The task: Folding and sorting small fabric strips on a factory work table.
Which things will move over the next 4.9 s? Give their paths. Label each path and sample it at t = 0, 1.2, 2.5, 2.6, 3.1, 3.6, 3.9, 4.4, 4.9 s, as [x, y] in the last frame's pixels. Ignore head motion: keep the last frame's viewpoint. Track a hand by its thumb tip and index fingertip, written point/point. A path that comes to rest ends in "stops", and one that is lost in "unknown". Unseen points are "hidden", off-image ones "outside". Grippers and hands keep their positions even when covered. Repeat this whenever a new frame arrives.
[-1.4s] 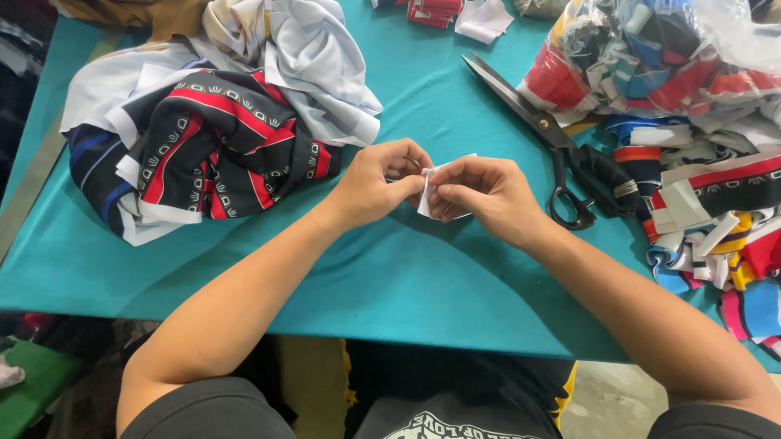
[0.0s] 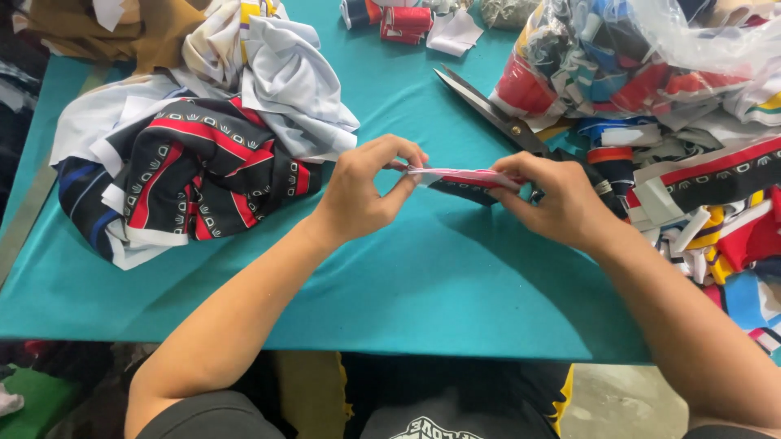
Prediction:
black and red patterned fabric strip: [466, 183] [458, 180] [455, 177] [455, 178] [449, 177] [472, 188] [472, 189] [430, 201] [434, 200]
left hand: [420, 171]/[420, 168] [410, 169]/[411, 168] [404, 165]/[406, 161] [402, 164]/[402, 160] [402, 162]/[404, 158] [421, 200]/[428, 180] [423, 198]/[426, 182] [422, 198]/[427, 187] [416, 198]/[421, 180]
right hand: [499, 194]/[488, 171] [492, 196]/[495, 186] [489, 193]/[491, 191] [496, 192]/[492, 184] [494, 190]/[483, 176] [509, 173]/[504, 148] [509, 177]/[507, 143] [432, 205]/[424, 166] [441, 195]/[436, 155]

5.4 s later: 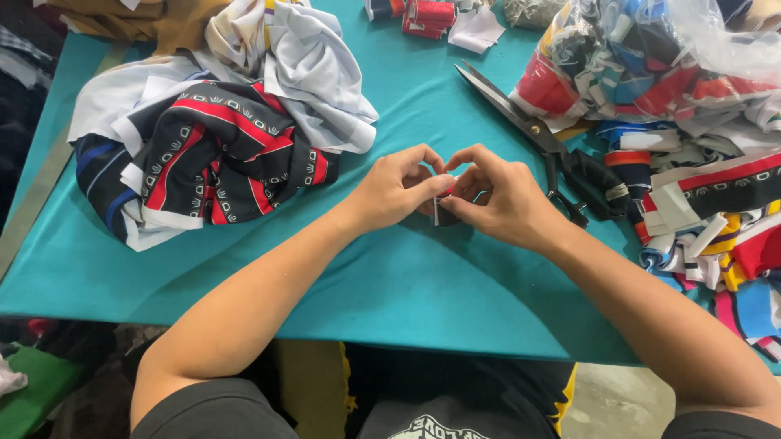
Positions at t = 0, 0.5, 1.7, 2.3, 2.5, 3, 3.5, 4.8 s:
black and red patterned fabric strip: [445, 204] [463, 195] [466, 200] [466, 201] [465, 202] [475, 195] [466, 216] [470, 211]
left hand: [449, 182]/[447, 178] [452, 206]/[461, 213] [450, 194]/[459, 190] [450, 193]/[458, 190] [452, 194]/[457, 189] [456, 183]/[463, 170] [467, 209]/[478, 204] [455, 205]/[456, 196]
right hand: [451, 201]/[448, 168] [460, 218]/[441, 193] [484, 210]/[473, 192] [485, 211]/[476, 196] [481, 212]/[474, 203] [487, 203]/[491, 200] [468, 221]/[461, 189] [474, 212]/[470, 192]

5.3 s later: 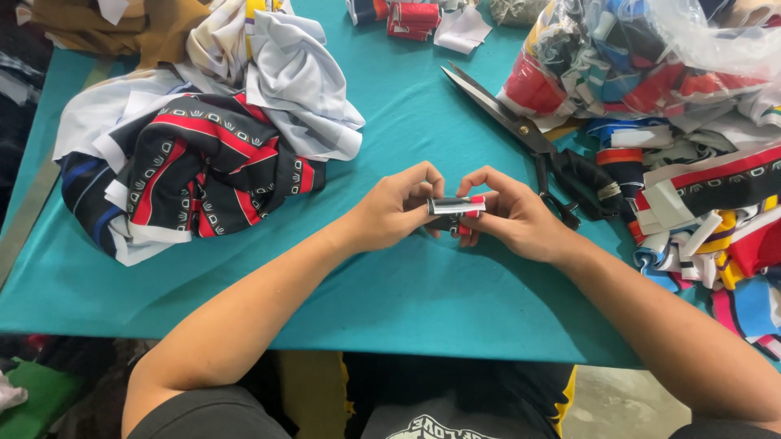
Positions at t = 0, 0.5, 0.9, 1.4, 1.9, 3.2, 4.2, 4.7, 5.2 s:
black and red patterned fabric strip: [456, 211] [455, 211] [456, 215] [453, 210] [457, 202] [531, 153] [530, 139] hidden hidden
left hand: [439, 207]/[441, 200] [428, 204]/[447, 204] [440, 217]/[442, 207] [438, 218]/[438, 197] [437, 204]/[449, 190] [528, 157]/[529, 141] [516, 148]/[517, 139] [523, 168]/[519, 161] [517, 171]/[515, 162]
right hand: [462, 220]/[455, 199] [475, 208]/[454, 203] [474, 210]/[450, 212] [456, 217]/[450, 197] [460, 208]/[452, 193] [525, 161]/[523, 148] [541, 149]/[540, 133] outside [715, 89]/[714, 89]

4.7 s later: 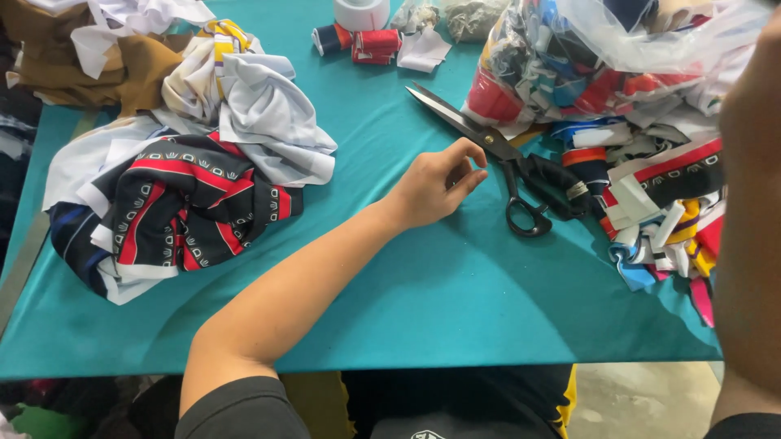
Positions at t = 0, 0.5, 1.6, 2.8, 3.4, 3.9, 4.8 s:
yellow, white and green fabric strip: [739, 87] [739, 87] [739, 87] [739, 87] [751, 91] [749, 136] [733, 144]
black and red patterned strip with white end: [671, 179] [671, 179] [671, 179] [712, 173] [735, 173] [738, 184] [736, 194]
left hand: [484, 177]/[479, 170] [479, 179]/[476, 171] [482, 183]/[480, 181] [629, 194]/[631, 191] [693, 141]/[743, 106] [670, 166]/[708, 150] [671, 156]/[680, 145]
right hand: [756, 28]/[732, 38] [648, 88]/[647, 88] [660, 188]/[662, 159] [723, 180]/[734, 168] [738, 176]/[759, 170] [730, 168]/[758, 157] [711, 172]/[738, 162]

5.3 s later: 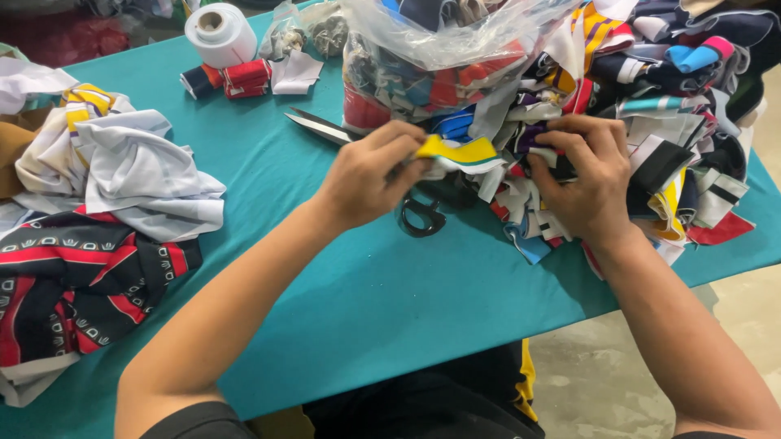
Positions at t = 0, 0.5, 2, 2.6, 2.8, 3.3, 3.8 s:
yellow, white and green fabric strip: [461, 156] [342, 206] [361, 146] [366, 149] [395, 148] [341, 175] [307, 193]
black and red patterned strip with white end: [555, 140] [550, 133] [496, 120] stops
left hand: [428, 163]/[423, 155] [328, 202]/[333, 201] [322, 212]/[312, 218] [273, 188]/[277, 197] [316, 206]/[299, 199] [232, 177]/[242, 175] [260, 179]/[275, 177]
right hand: [532, 149]/[545, 138] [487, 188]/[504, 148] [399, 117]/[382, 105] [433, 122]/[421, 132] [459, 109]/[458, 115] [413, 154]/[424, 156] [363, 179]/[377, 206]

